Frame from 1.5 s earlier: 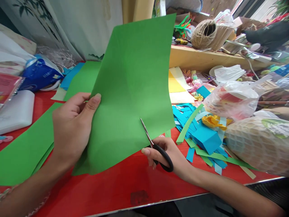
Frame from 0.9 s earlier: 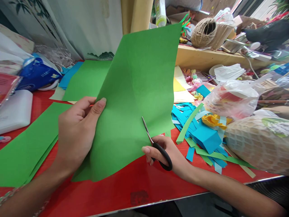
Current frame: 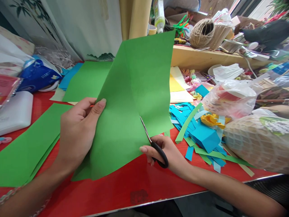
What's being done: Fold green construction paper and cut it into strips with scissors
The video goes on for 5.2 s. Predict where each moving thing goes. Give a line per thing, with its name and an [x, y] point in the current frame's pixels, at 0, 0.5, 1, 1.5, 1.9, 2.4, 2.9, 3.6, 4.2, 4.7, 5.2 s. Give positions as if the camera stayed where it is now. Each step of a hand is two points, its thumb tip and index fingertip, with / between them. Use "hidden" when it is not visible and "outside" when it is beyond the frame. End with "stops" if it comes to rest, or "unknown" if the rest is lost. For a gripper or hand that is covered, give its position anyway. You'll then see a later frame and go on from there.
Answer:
black-handled scissors: [153, 145] [156, 144] [154, 143] [156, 143] [157, 144] [158, 142] [157, 140] [156, 140] [157, 138] [157, 137] [157, 136]
folded green paper sheet: [128, 110] [131, 118] [132, 118] [133, 125] [129, 119] [134, 130] [133, 130] [134, 130] [134, 132] [134, 134] [134, 136]
left hand: [105, 104]/[104, 107] [112, 108]/[112, 110] [113, 109]/[112, 108] [116, 111]/[117, 110] [111, 107]/[112, 107] [121, 113]/[122, 110] [120, 114]/[123, 113] [121, 115]/[122, 112] [121, 117]/[123, 115] [123, 119]/[125, 116] [125, 119]/[126, 119]
right hand: [137, 152]/[150, 160] [140, 149]/[153, 154] [139, 149]/[155, 155] [140, 148]/[157, 153] [141, 149]/[156, 153] [141, 145]/[159, 150] [142, 144]/[157, 149] [142, 143]/[155, 149] [143, 142]/[156, 148] [144, 140]/[151, 147] [145, 139]/[152, 146]

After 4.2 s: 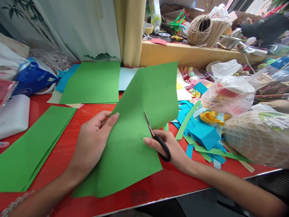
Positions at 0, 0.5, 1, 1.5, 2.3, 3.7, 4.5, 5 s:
black-handled scissors: [155, 138] [155, 137] [155, 136] [156, 135] [158, 133] [152, 144] stops
folded green paper sheet: [132, 133] [132, 134] [132, 137] [133, 139] [134, 143] [134, 167] [132, 169] [132, 171]
left hand: [118, 118]/[120, 115] [120, 119]/[122, 117] [123, 120]/[124, 119] [124, 120]/[124, 121] [127, 124]/[127, 123] [133, 127]/[133, 131] [134, 129]/[134, 133] [134, 128]/[134, 133]
right hand: [141, 143]/[154, 147] [142, 140]/[150, 147] [143, 139]/[151, 146] [145, 138]/[148, 145] [146, 134]/[149, 142] [139, 155]/[144, 155] [137, 154]/[148, 154] [138, 153]/[151, 153]

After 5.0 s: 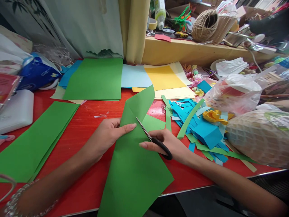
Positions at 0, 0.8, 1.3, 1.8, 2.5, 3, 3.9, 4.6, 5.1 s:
folded green paper sheet: [134, 166] [134, 168] [135, 169] [136, 170] [136, 172] [134, 171] [139, 173] [139, 175] [137, 180]
left hand: [137, 124]/[136, 129] [138, 127]/[137, 133] [139, 131]/[139, 134] [140, 134]/[140, 136] [142, 136]/[141, 140] [136, 123]/[135, 128] [137, 128]/[137, 134] [139, 129]/[138, 137] [139, 129]/[131, 139]

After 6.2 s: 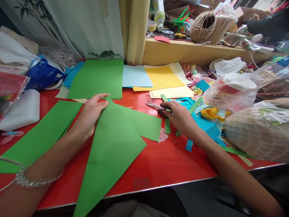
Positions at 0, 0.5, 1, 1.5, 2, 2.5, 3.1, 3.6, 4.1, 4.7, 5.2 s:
folded green paper sheet: [112, 149] [122, 142] [165, 90] [162, 78] [156, 82] [154, 95] [153, 96] [153, 97] [154, 100] [140, 114] [138, 100]
wide green paper strip: [144, 125] [137, 129] [129, 133] [122, 138] [103, 138] [102, 138] [106, 135] [96, 127] [88, 131] stops
right hand: [165, 110]/[161, 105] [148, 130]/[144, 127] [188, 89]/[184, 89] [184, 91]/[186, 97] [181, 93]/[183, 97] [178, 95]/[178, 97] [179, 96]/[178, 97] [178, 96]/[177, 97] [179, 95]/[176, 97] [176, 100]/[174, 107] [178, 98]/[178, 103]

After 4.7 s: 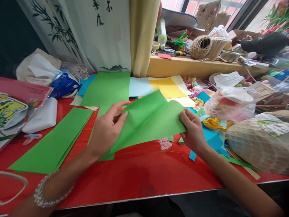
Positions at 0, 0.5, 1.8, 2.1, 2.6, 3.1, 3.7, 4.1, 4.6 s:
folded green paper sheet: [147, 122] [147, 110] [162, 181] [148, 172] [134, 173] [146, 159] [148, 159] [146, 160] [147, 157]
left hand: [127, 115]/[128, 103] [114, 127]/[126, 115] outside outside/[169, 204] [151, 211]/[158, 205] [106, 186]/[117, 184] [116, 158]/[109, 149] [122, 162]/[111, 148] [125, 174]/[124, 155]
right hand: [179, 111]/[177, 117] [181, 109]/[181, 114] [203, 164]/[214, 168] [176, 138]/[177, 144] [178, 210]/[155, 193] [186, 188]/[172, 179] [183, 162]/[188, 176] [178, 154]/[179, 164] [178, 151]/[179, 144]

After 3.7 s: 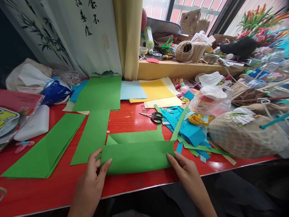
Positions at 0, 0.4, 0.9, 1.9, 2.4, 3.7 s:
folded green paper sheet: [138, 156] [136, 156] [137, 154] [135, 153] [133, 152] [129, 152]
left hand: [108, 157]/[102, 150] [113, 160]/[103, 148] [117, 170]/[116, 154] [122, 177]/[117, 151] [119, 175]/[117, 151] [137, 131]/[130, 136]
right hand: [168, 154]/[173, 167] [165, 148]/[167, 158] [165, 146]/[166, 139] [147, 207]/[139, 160] [147, 195]/[138, 156] [145, 121]/[141, 123]

